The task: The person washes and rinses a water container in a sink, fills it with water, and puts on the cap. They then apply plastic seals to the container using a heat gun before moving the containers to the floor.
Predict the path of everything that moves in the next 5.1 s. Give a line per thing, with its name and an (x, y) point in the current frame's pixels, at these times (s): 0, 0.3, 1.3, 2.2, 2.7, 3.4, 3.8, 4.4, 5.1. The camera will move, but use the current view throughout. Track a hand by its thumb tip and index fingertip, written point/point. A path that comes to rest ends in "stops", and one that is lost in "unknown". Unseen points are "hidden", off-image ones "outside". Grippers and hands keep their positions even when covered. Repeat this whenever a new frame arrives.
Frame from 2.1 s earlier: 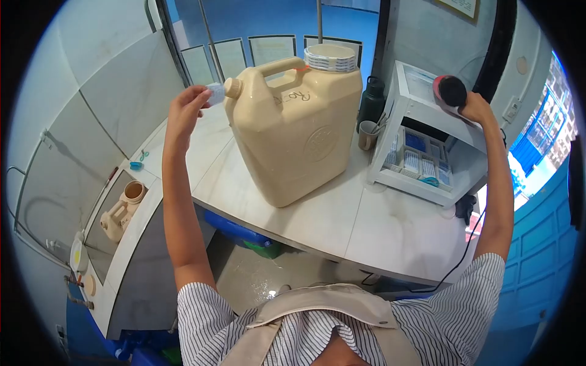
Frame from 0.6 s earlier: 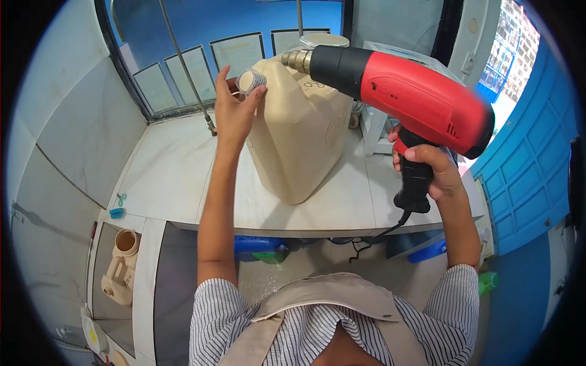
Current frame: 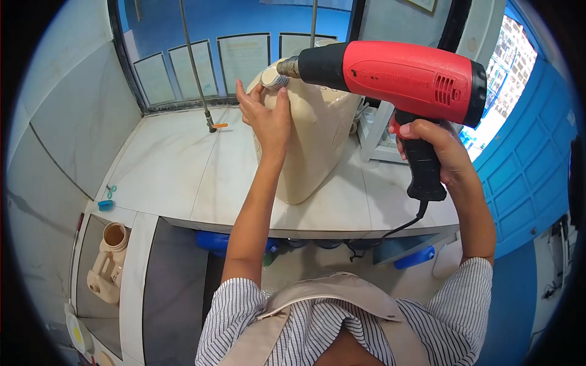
beige water container: (307, 137) (307, 137) (307, 137) (315, 113) (315, 121) (357, 178) (402, 225) (393, 293) (406, 283)
red and black heat gun: (403, 84) (402, 90) (459, 70) (416, 77) stops
left hand: (285, 92)/(241, 81) (276, 105)/(238, 87) (288, 73)/(277, 59) (311, 65)/(304, 59) (322, 70)/(314, 64) (367, 130)/(366, 118) (448, 231)/(440, 224) (409, 299)/(402, 295) (413, 284)/(409, 284)
right hand: (407, 130)/(396, 119) (402, 143)/(391, 128) (460, 90)/(459, 88) (363, 103)/(351, 104) (353, 121)/(340, 123) (395, 193)/(380, 197) (423, 230)/(414, 229) (422, 288)/(415, 289) (404, 365)/outside

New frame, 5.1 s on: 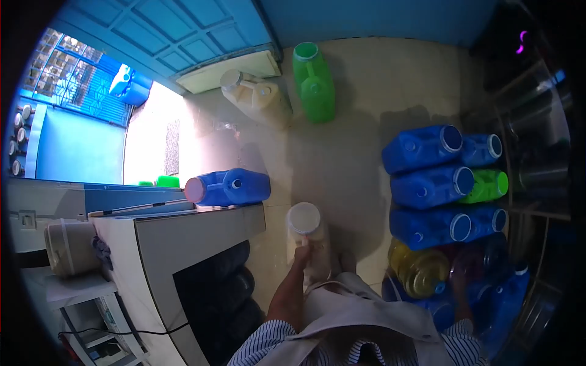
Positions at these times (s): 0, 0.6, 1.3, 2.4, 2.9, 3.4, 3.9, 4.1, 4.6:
beige water container: (309, 242) (292, 195) (232, 135) (178, 122) (179, 122) (175, 117) (180, 119) stops
beige water container: (258, 99) (258, 99) (262, 100) (229, 98) (191, 99) stops
green water container: (314, 82) (314, 82) (314, 82) (314, 82) (314, 82) (314, 82) (313, 79) (310, 73) (253, 72)
left hand: (311, 245)/(311, 250) (287, 187)/(291, 191) (222, 119)/(224, 120) (163, 110)/(164, 113) (162, 110)/(163, 113) (164, 106)/(158, 112) (175, 104)/(176, 107) (183, 92)/(184, 92) (160, 129)/(162, 130)
right hand: (442, 265)/(445, 261) (333, 140)/(332, 134) (253, 89)/(255, 84) (208, 92)/(212, 92) (173, 89)/(177, 90) (237, 60)/(240, 58) (312, 69)/(315, 72) (309, 69)/(310, 71) (252, 75)/(253, 76)

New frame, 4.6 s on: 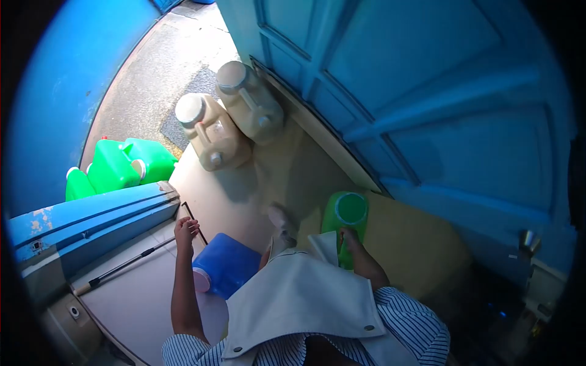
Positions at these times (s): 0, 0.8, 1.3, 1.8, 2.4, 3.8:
green water container: (345, 224) (309, 171) outside hidden hidden hidden
left hand: (189, 220)/(190, 217) (231, 282)/(227, 274) outside outside outside outside
right hand: (340, 231)/(341, 235) (314, 182)/(315, 178) outside outside outside outside

